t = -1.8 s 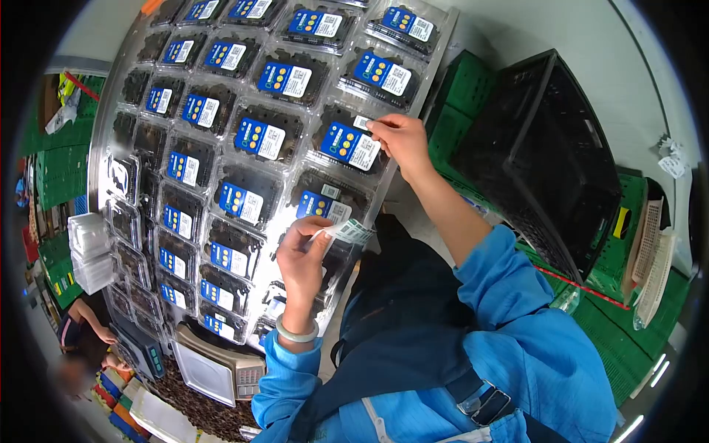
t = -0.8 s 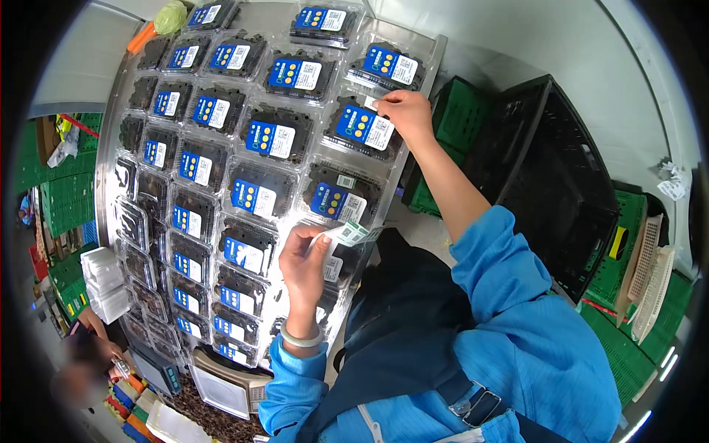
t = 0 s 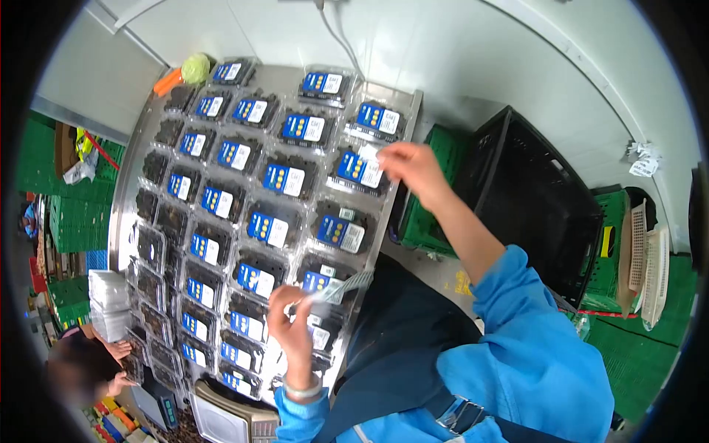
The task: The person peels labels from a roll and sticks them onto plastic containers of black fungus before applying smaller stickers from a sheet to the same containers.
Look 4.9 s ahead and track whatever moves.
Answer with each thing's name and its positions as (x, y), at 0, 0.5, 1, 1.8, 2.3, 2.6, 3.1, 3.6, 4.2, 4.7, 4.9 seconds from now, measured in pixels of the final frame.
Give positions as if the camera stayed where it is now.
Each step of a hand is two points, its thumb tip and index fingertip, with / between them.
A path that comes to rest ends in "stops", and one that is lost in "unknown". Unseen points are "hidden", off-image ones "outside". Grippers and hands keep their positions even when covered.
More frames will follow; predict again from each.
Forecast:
long strip of small labels: (343, 288) (284, 227) (309, 166) (309, 179) (313, 174) (314, 181) (302, 186) (300, 224) (301, 252) (292, 318) (297, 334)
small QR sticker: (371, 155) (379, 100) stops
left hand: (310, 299)/(304, 297) (209, 218)/(205, 228) (280, 161)/(275, 151) (270, 184)/(268, 183) (281, 180)/(278, 177) (282, 181)/(277, 181) (270, 189)/(262, 183) (266, 228)/(260, 234) (274, 259)/(269, 256) (272, 328)/(264, 327) (275, 344)/(268, 344)
right hand: (378, 159)/(380, 163) (380, 101)/(385, 104) (291, 139)/(294, 131) (327, 71)/(332, 73) (288, 159)/(288, 154) (310, 108)/(312, 109) (273, 157)/(277, 154) (287, 158)/(290, 161) (273, 245)/(267, 235) (270, 211)/(272, 212) (272, 211)/(274, 212)

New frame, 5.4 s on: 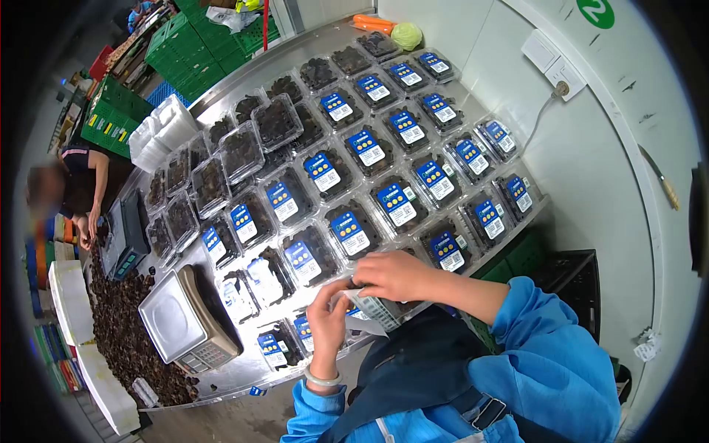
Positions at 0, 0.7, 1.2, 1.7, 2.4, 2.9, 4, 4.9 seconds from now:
long strip of small labels: (374, 309) (350, 328) (334, 325) (299, 339) (257, 348) (262, 350) (207, 343) (223, 329)
left hand: (346, 296)/(344, 286) (319, 324)/(314, 330) (303, 316)/(297, 303) (256, 333)/(253, 333) (243, 329)/(243, 322) (243, 332)/(240, 333) (184, 320)/(183, 321) (210, 301)/(211, 300)
right hand: (364, 294)/(361, 280) (367, 223)/(368, 226) (356, 231)/(369, 220) (324, 252)/(328, 253) (304, 255)/(321, 253) (271, 272)/(275, 276) (219, 242)/(222, 242) (212, 301)/(214, 293)

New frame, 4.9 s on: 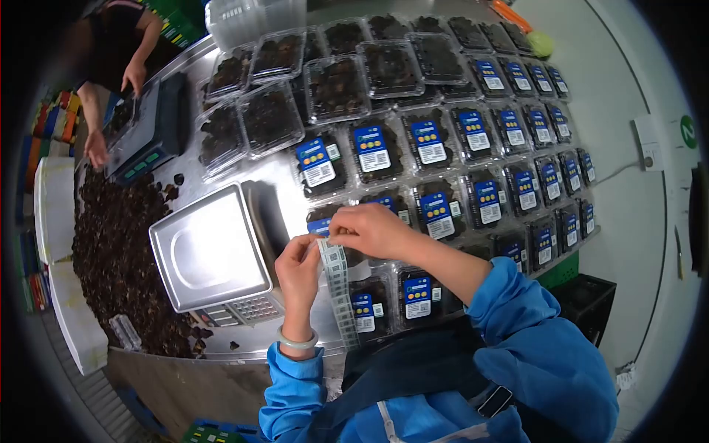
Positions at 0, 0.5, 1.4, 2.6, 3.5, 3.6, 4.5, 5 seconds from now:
long strip of small labels: (338, 288) (373, 275) (408, 264) (479, 234) (539, 210) (539, 206) (561, 185) (556, 185)
left hand: (317, 243)/(318, 241) (354, 236)/(352, 238) (392, 219)/(391, 220) (466, 189)/(466, 188) (528, 165)/(527, 168) (528, 161)/(526, 165) (552, 146)/(550, 148) (540, 150)/(538, 148)
right hand: (334, 245)/(337, 233) (394, 142)/(395, 147) (459, 134)/(458, 138) (491, 126)/(489, 132) (527, 122)/(524, 127) (523, 125)/(521, 129) (550, 124)/(547, 126) (560, 151)/(558, 148)

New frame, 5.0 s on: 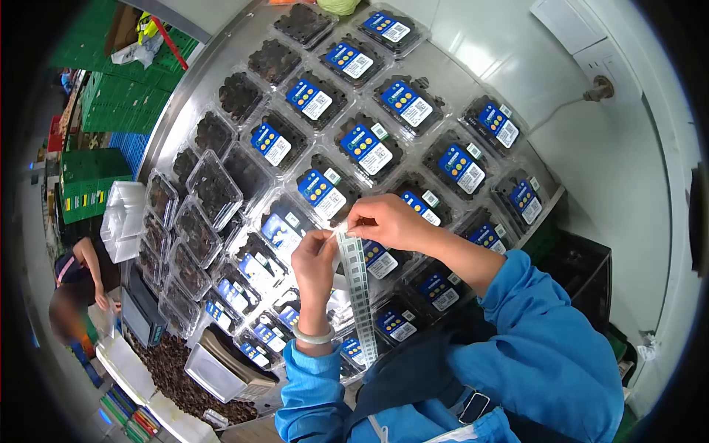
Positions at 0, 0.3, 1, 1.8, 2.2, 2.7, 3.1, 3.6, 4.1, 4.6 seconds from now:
long strip of small labels: (358, 290) (356, 293) (346, 280) (341, 253) (331, 245) (331, 228) (336, 237) (335, 233) (334, 243) (329, 246)
small QR sticker: hidden hidden hidden hidden hidden hidden hidden hidden (307, 143) (321, 83)
left hand: (334, 238)/(333, 236) (332, 243)/(327, 246) (320, 233)/(318, 233) (315, 202)/(313, 202) (299, 198)/(297, 198) (309, 181)/(308, 179) (308, 187)/(307, 188) (303, 183)/(303, 181) (308, 192)/(308, 195) (297, 197)/(298, 197)
right hand: (352, 235)/(353, 224) (423, 90)/(425, 92) (337, 225)/(341, 215) (402, 13)/(402, 18) (406, 15)/(414, 16) (320, 169)/(324, 162) (330, 91)/(332, 91) (355, 47)/(364, 44) (316, 139)/(320, 137) (323, 82)/(335, 82)

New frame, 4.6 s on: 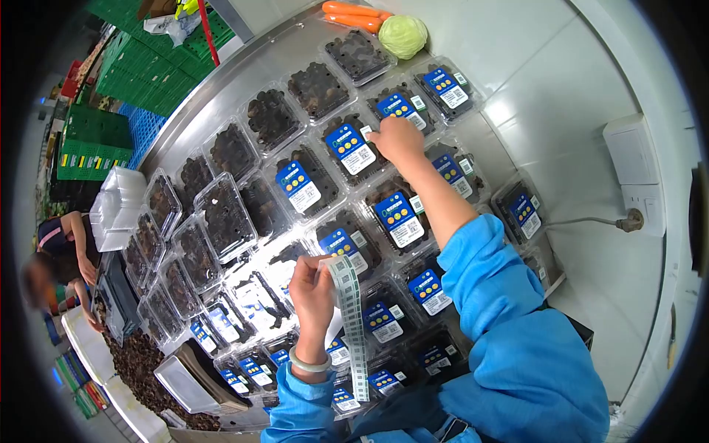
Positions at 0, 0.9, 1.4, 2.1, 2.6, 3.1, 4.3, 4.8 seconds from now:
long strip of small labels: (353, 321) (350, 334) (285, 359) (182, 374) hidden hidden hidden (182, 375)
left hand: (326, 263)/(328, 264) (306, 301)/(306, 305) (204, 394)/(203, 392) (179, 407)/(168, 411) (266, 417)/(254, 414) outside outside outside
right hand: (370, 134)/(382, 136) (316, 169)/(319, 176) (316, 261)/(332, 262) unknown

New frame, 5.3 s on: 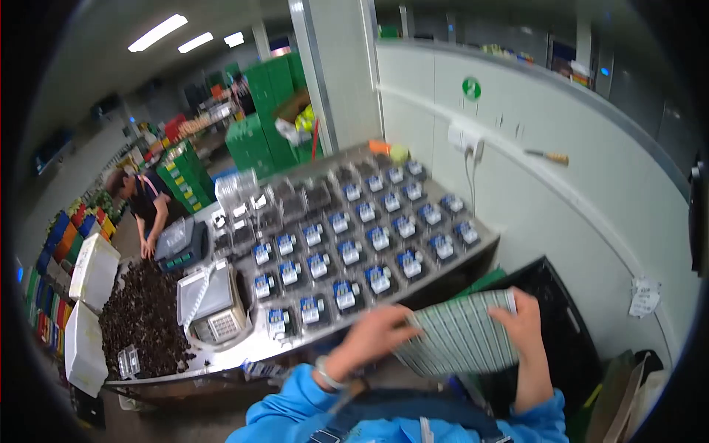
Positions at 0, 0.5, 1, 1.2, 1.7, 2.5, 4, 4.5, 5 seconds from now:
sheet of green-white stickers: (460, 334) (234, 271) (270, 225) (322, 230) (342, 200) (342, 232) (393, 199) (400, 216) (404, 235)
left hand: (417, 332)/(411, 320) (266, 281)/(254, 264) (265, 266)/(238, 245) (333, 272)/(331, 251) (297, 293)/(307, 289) (340, 259)/(339, 253) (378, 226)/(376, 227) (381, 230)/(381, 235) (383, 234)/(383, 239)
right hand: (491, 311)/(496, 305) (369, 278)/(369, 268) (347, 269)/(349, 263) (337, 264)/(341, 258) (367, 256)/(373, 252) (351, 268)/(356, 260) (392, 220)/(393, 211) (400, 225)/(401, 225) (459, 222)/(463, 224)

